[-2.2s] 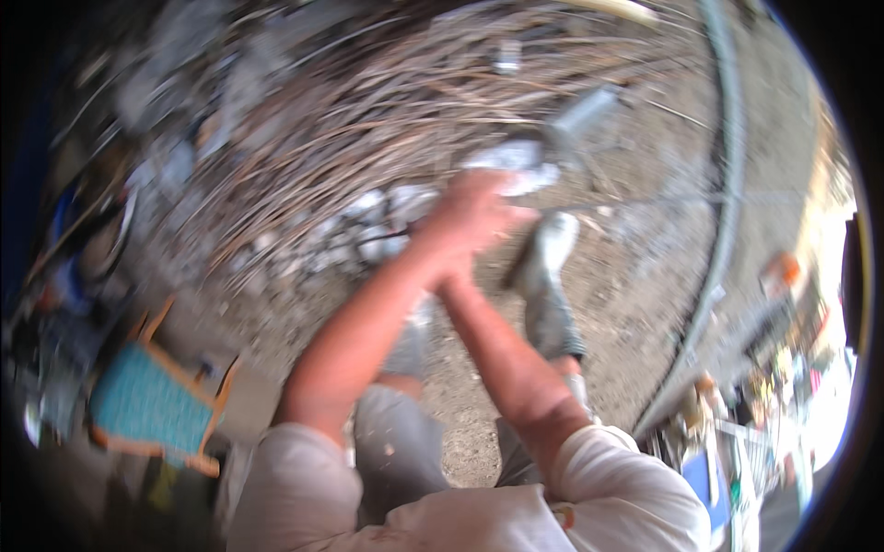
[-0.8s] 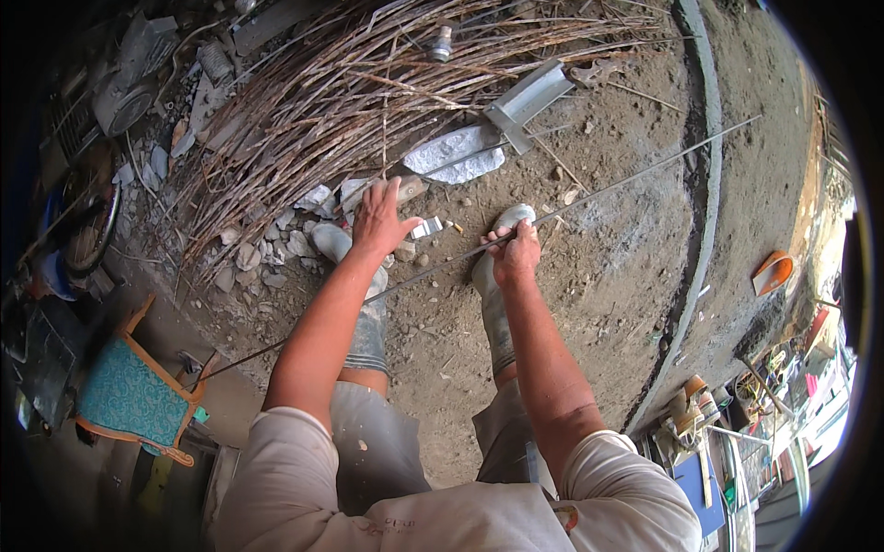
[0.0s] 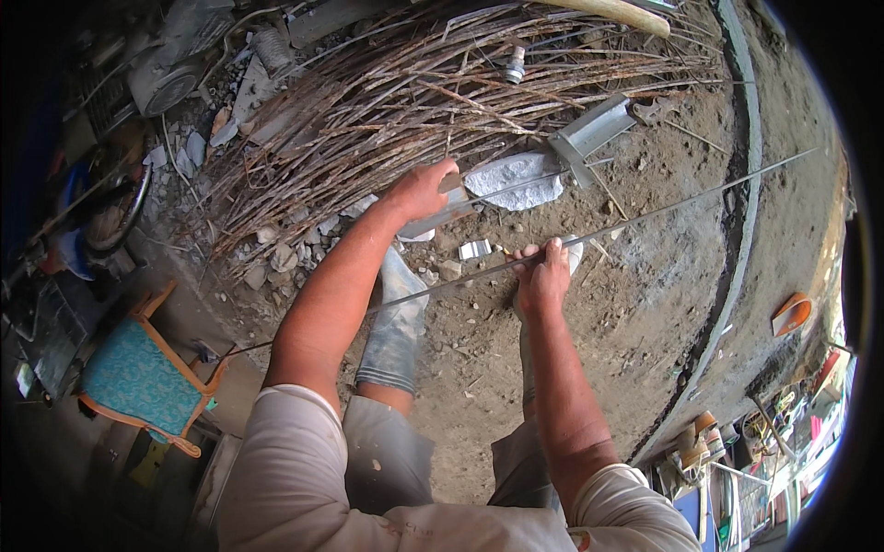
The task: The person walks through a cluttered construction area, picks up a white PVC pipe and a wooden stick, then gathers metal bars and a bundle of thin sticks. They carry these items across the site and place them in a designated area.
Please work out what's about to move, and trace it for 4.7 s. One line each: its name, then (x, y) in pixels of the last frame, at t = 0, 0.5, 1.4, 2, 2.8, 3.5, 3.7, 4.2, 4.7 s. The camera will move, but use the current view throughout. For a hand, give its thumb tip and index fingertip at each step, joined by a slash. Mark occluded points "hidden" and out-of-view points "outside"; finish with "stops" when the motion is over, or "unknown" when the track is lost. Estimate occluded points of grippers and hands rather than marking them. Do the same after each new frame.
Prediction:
bundle of thin rusty sticks: (407, 117) (407, 117) (407, 117) (407, 117) (410, 123) (412, 129) (432, 125) (433, 130) (417, 141)
long thin metal rod: (539, 254) (477, 160) (455, 167) (448, 168) (449, 169) (459, 176) (460, 171) (463, 178) (459, 179)
short flat metal piece: (439, 211) (417, 147) (422, 158) (425, 156) (426, 162) (431, 170) stops
left hand: (443, 193)/(453, 173) (407, 91)/(373, 56) (396, 114)/(361, 67) (361, 92)/(346, 94) unknown
right hand: (559, 240)/(546, 246) (469, 150)/(463, 154) (444, 165)/(449, 173) (416, 169)/(432, 163) (425, 169)/(430, 164) (435, 168)/(430, 163) (432, 171)/(429, 167) (434, 181)/(432, 174) (438, 175)/(435, 170)

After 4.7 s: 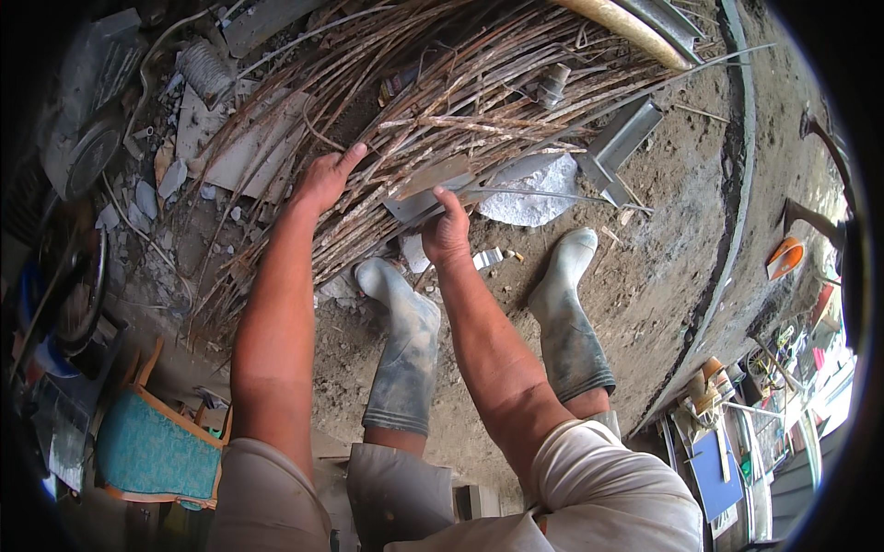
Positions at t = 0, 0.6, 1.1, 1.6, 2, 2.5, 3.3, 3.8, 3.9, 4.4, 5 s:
bundle of thin rusty sticks: (407, 152) (398, 166) (399, 168) (479, 251) (567, 359) (690, 506) hidden hidden hidden hidden hidden
long thin metal rod: (463, 189) (468, 186) (469, 186) (540, 256) (591, 326) (678, 392) (754, 501) hidden hidden hidden hidden
short flat metal piece: (428, 190) (431, 191) (429, 192) (478, 281) (501, 369) (564, 477) outside hidden hidden hidden hidden
stained white PVC pipe: (622, 22) (622, 22) (622, 22) (720, 43) hidden hidden hidden (772, 154) stops
bent metal channel piece: (663, 21) (663, 21) (663, 21) (688, 21) (773, 76) hidden hidden hidden hidden hidden hidden
L-shaped metal bracket: (619, 141) (619, 141) (619, 141) (683, 164) (748, 221) (810, 304) hidden hidden hidden hidden hidden
left hand: (362, 147)/(341, 162) (366, 148)/(344, 161) (369, 153)/(349, 168) (408, 271)/(362, 267) (424, 384)/(381, 363) (474, 498)/(441, 465) outside unknown
right hand: (439, 188)/(431, 180) (472, 178)/(444, 165) (459, 180)/(439, 168) (512, 266)/(476, 246) (542, 351)/(503, 327) (599, 470)/(565, 451) outside unknown

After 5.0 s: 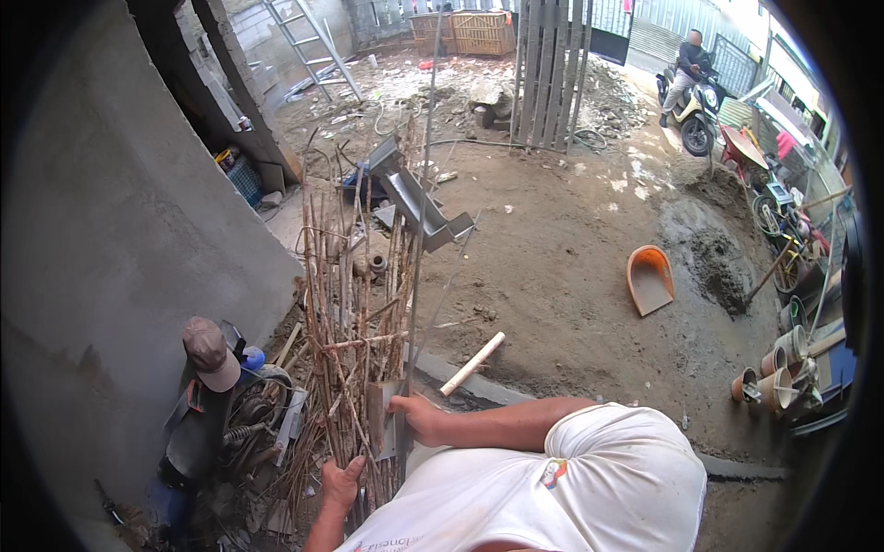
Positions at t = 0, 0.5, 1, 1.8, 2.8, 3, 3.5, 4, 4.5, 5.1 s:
bundle of thin rusty sticks: (359, 379) (423, 259) (473, 172) (441, 102) (412, 67) (404, 64) (391, 56) (376, 51) (362, 45) (362, 41)
long thin metal rod: (410, 359) (459, 250) (502, 166) (462, 100) (427, 65) (418, 62) (403, 53) (387, 49) (373, 42) (372, 38)
short flat metal piece: (387, 418) (445, 290) (498, 192) (458, 111) (425, 72) (416, 68) (401, 57) (384, 51) (369, 45) (369, 40)
bent metal channel piece: (389, 166) (443, 119) (472, 82) (447, 50) (409, 32) (401, 31) (390, 29) (378, 27) (367, 24) (363, 23)
L-shaped metal bracket: (418, 208) (465, 148) (491, 102) (459, 64) (420, 42) (412, 40) (398, 37) (386, 33) (373, 31) (369, 28)
left hand: (363, 460)/(355, 455) (432, 313)/(421, 323) (489, 209)/(480, 221) (451, 117)/(445, 128) (421, 71)/(418, 79) (412, 67)/(409, 74) (397, 61)/(394, 66) (380, 54)/(378, 59) (364, 49)/(362, 53) (365, 42)/(364, 46)
right hand: (388, 407)/(380, 410) (447, 278)/(438, 289) (496, 181)/(487, 191) (459, 105)/(452, 112) (424, 68)/(420, 74) (416, 64)/(412, 70) (401, 54)/(398, 59) (385, 50)/(383, 52) (369, 43)/(368, 46) (369, 39)/(366, 42)

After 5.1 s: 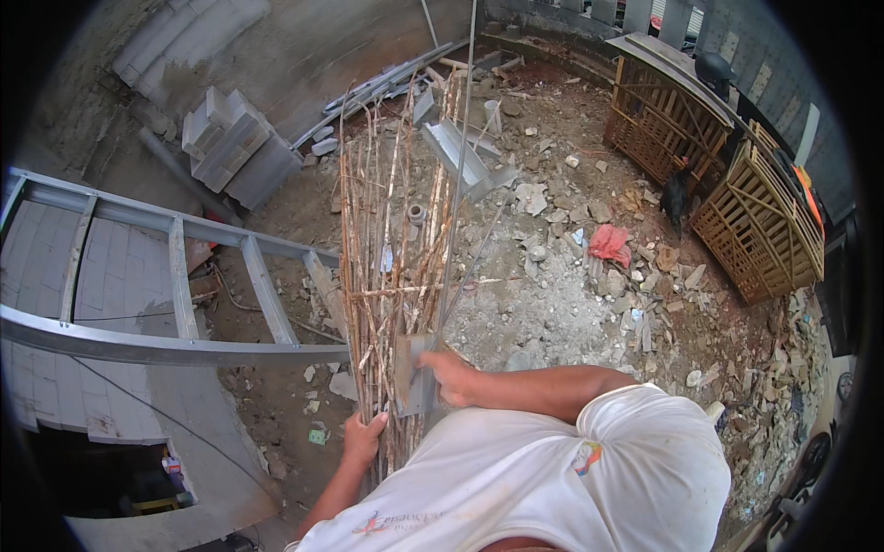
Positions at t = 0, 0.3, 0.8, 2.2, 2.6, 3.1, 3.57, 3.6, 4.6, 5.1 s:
bundle of thin rusty sticks: (389, 324) (382, 266) (369, 172) (407, 70) (410, 60) (408, 46) (399, 54) (400, 55) (401, 83) (379, 84)
long thin metal rod: (442, 317) (436, 247) (409, 144) (423, 34) (424, 33) (426, 29) (415, 38) (415, 39) (409, 60) hidden
short flat metal piece: (414, 373) (412, 301) (389, 176) (413, 47) (412, 41) (414, 34) (403, 42) (403, 44) (403, 64) (381, 82)
bent metal channel piece: (435, 124) (463, 169) (479, 198) stops
L-shaped metal bracket: (463, 159) (447, 115) (424, 67) (447, 20) (453, 22) (456, 21) (450, 29) (451, 31) (453, 56) (427, 66)
left hand: (383, 416)/(379, 411) (386, 345)/(382, 346) (364, 212)/(360, 217) (397, 50)/(393, 60) (396, 43)/(391, 51) (398, 34)/(393, 41) (388, 38)/(383, 45) (388, 40)/(384, 47) (387, 61)/(383, 68) (358, 72)/(350, 74)
right hand: (414, 363)/(402, 360) (416, 288)/(403, 283) (391, 165)/(385, 173) (414, 41)/(409, 48) (413, 37)/(408, 42) (415, 31)/(412, 35) (406, 39)/(403, 43) (406, 41)/(403, 44) (404, 61)/(404, 64) (380, 79)/(386, 86)

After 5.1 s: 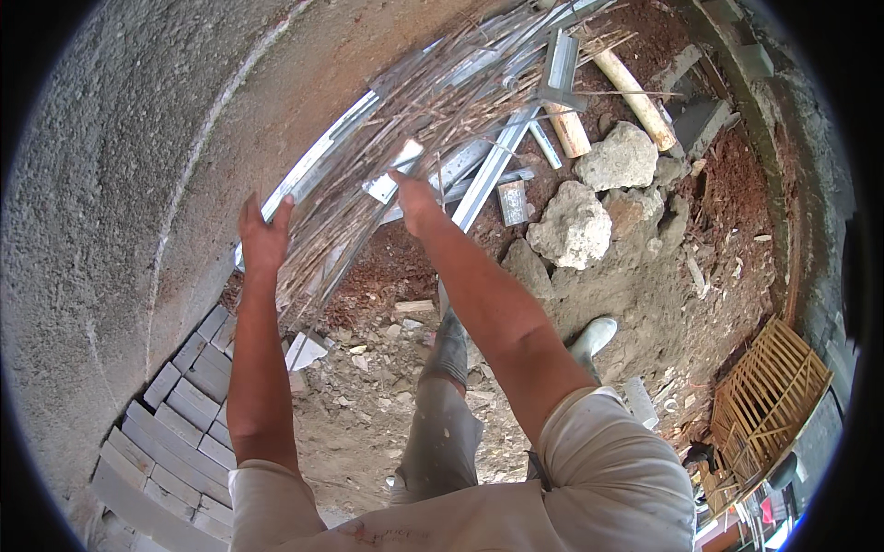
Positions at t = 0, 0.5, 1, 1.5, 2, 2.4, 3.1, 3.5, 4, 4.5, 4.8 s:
bundle of thin rusty sticks: (380, 152) (420, 132) stops
bent metal channel piece: hidden hidden (565, 459) (565, 459) (565, 459) (565, 459) (565, 459) (575, 465) (618, 474) (481, 535) hidden
L-shaped metal bracket: (559, 69) (589, 146) stops
left hand: (295, 202)/(260, 192) (378, 289)/(346, 262) (423, 293)/(417, 280) (530, 429)/(533, 400) (607, 477)/(618, 461) (623, 461)/(630, 444) (575, 441)/(576, 440) (581, 464)/(581, 459) (600, 495)/(602, 486) outside (519, 505)/(523, 491)
right hand: (395, 171)/(416, 176) (410, 232)/(441, 199) (585, 416)/(592, 417) (568, 464)/(567, 463) (562, 471)/(560, 468) (558, 500)/(552, 495) (538, 521)/(536, 513) (535, 517)/(534, 509) (543, 524)/(549, 515) (622, 513)/(631, 502) (623, 525)/(634, 516)

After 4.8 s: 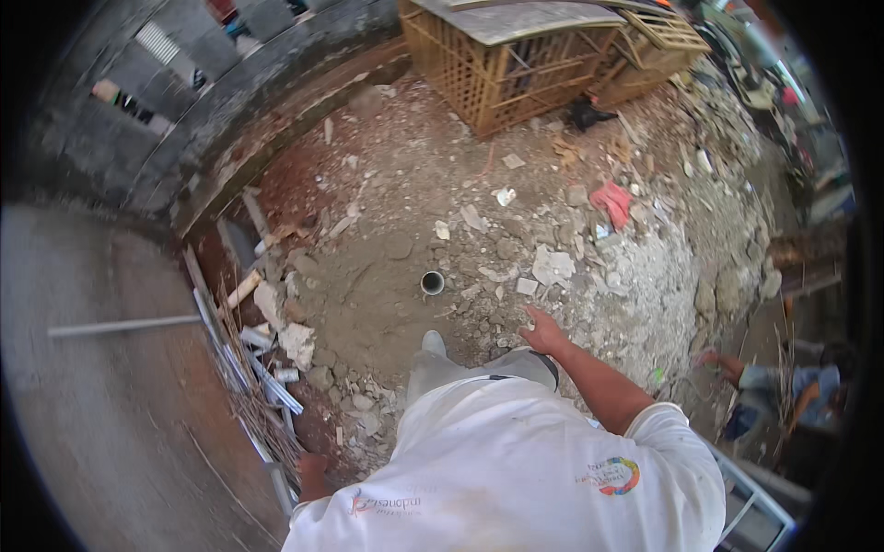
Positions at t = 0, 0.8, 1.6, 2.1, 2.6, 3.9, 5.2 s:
left hand: (318, 457)/(301, 451) (552, 253)/(541, 245) (609, 136)/(603, 133) (714, 218)/(709, 221) (704, 193)/(697, 188) (761, 284)/(758, 278) unknown
right hand: (522, 332)/(524, 307) (592, 372)/(595, 370) (613, 290)/(607, 297) (646, 286)/(641, 292) (695, 325)/(686, 334) (729, 359)/(724, 363) (759, 407)/(756, 408)

